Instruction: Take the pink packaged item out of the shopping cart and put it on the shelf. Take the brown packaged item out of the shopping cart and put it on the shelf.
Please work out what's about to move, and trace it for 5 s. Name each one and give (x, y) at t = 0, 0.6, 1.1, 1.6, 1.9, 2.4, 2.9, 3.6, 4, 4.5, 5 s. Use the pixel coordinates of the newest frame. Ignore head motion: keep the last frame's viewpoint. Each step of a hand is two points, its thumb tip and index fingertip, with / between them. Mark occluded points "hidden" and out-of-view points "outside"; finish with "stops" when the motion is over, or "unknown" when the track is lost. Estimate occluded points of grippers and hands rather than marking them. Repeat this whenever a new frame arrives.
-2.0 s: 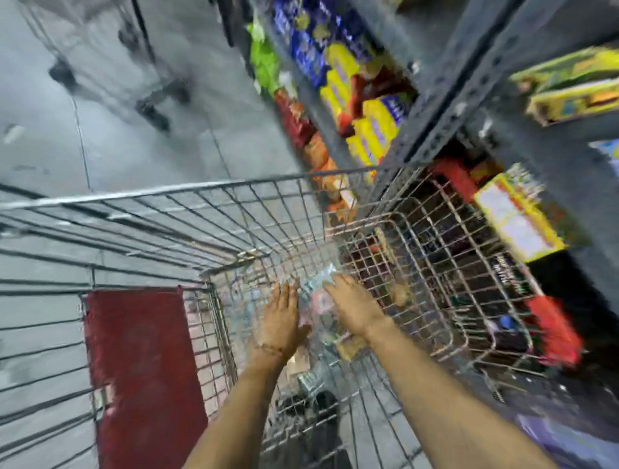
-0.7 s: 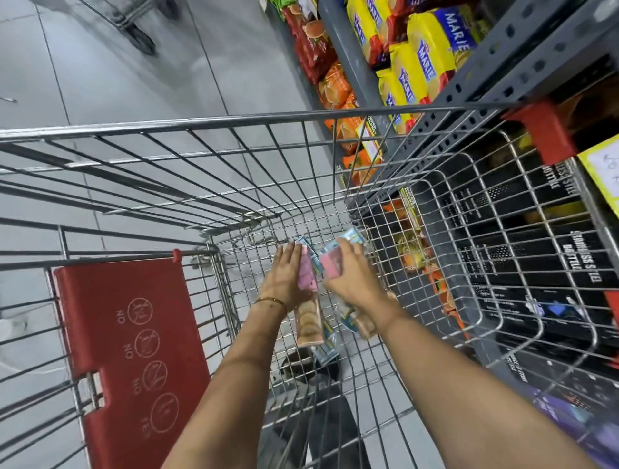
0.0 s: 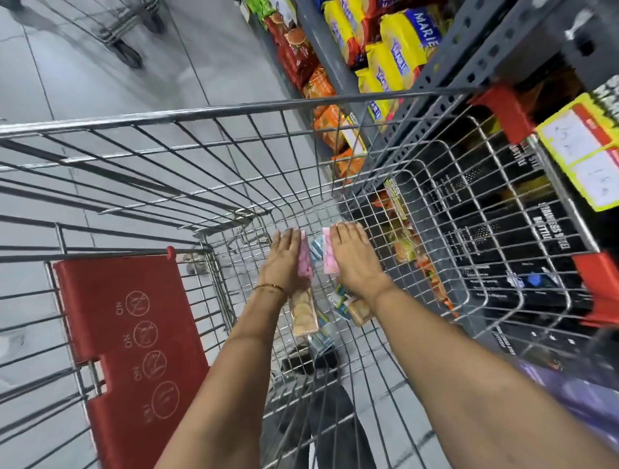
pink eraser pack: (303, 256) outside outside outside outside outside outside outside outside hidden hidden
pink eraser pack: (330, 252) outside outside outside outside hidden hidden outside outside hidden hidden
light brown biscuit-style pack: (303, 312) (303, 312) (303, 312) (303, 312) (303, 312) (303, 312) (308, 318) (382, 270) hidden outside hidden
orange-brown biscuit-style pack: (360, 308) (360, 308) (360, 308) (360, 308) (360, 308) (360, 308) (367, 302) (424, 272) hidden outside outside
left hand: (311, 276)/(294, 224) outside outside outside outside (414, 264)/(383, 162) (307, 333)/(300, 270) (380, 296)/(384, 212) unknown
right hand: (336, 270)/(332, 218) outside outside outside outside (514, 260)/(502, 187) (352, 298)/(366, 289) (416, 299)/(447, 213) unknown

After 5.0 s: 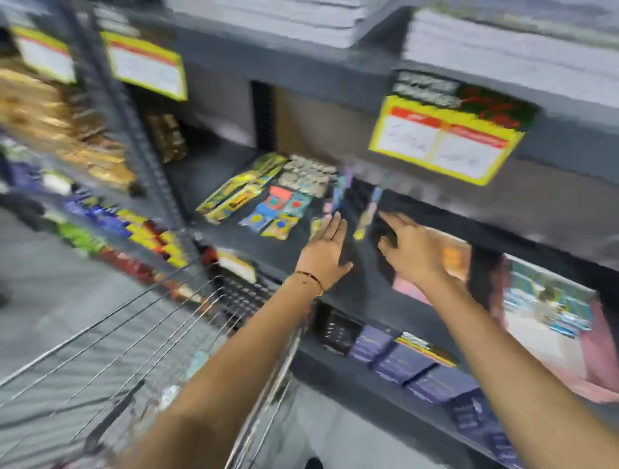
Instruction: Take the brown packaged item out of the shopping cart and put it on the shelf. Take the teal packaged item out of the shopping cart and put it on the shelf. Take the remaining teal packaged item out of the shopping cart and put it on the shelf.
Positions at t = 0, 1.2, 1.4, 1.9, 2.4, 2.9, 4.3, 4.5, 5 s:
teal striped pack: hidden (176, 391) (177, 370) (329, 281) (538, 326) (534, 340) hidden hidden hidden
teal striped pack: hidden (195, 371) (198, 356) (357, 285) (581, 346) (557, 353) hidden hidden hidden
teal striped pack: (214, 446) (214, 446) (214, 446) (214, 446) (214, 446) (214, 446) (214, 446) (209, 430) (206, 429)
teal striped pack: (221, 398) (221, 398) (221, 398) hidden hidden hidden (206, 402) (211, 400) (204, 388)
left hand: (352, 258)/(341, 214) (186, 400)/(156, 386) (181, 390)/(162, 363) (337, 311)/(336, 262) (525, 334)/(546, 304) (523, 335)/(530, 319) (201, 423)/(168, 407) (222, 426)/(185, 418) (213, 431)/(188, 418)
right hand: (385, 240)/(383, 213) (194, 384)/(193, 346) (201, 368)/(197, 339) (355, 314)/(355, 272) (598, 372)/(584, 329) (574, 370)/(555, 344) (210, 388)/(212, 381) (222, 405)/(221, 378) (221, 396)/(211, 372)

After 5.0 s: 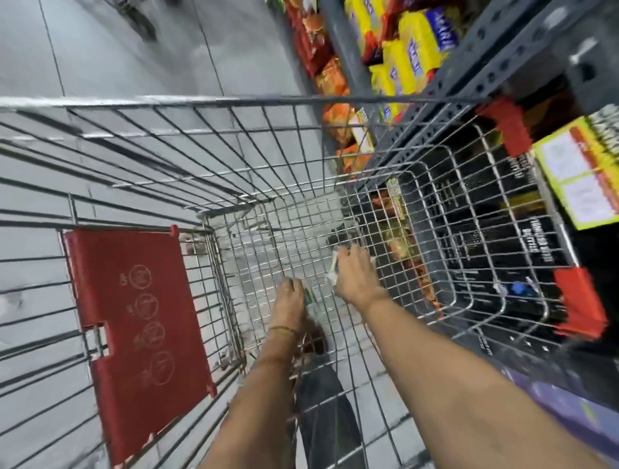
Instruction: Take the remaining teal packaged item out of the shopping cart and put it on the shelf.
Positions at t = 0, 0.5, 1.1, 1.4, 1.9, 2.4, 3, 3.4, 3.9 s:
teal striped pack: (309, 304) (553, 297) hidden hidden hidden hidden hidden hidden hidden
teal striped pack: (335, 269) outside hidden hidden hidden hidden hidden hidden hidden
left hand: (314, 312)/(298, 276) (493, 331)/(509, 235) unknown
right hand: (340, 284)/(343, 250) outside unknown

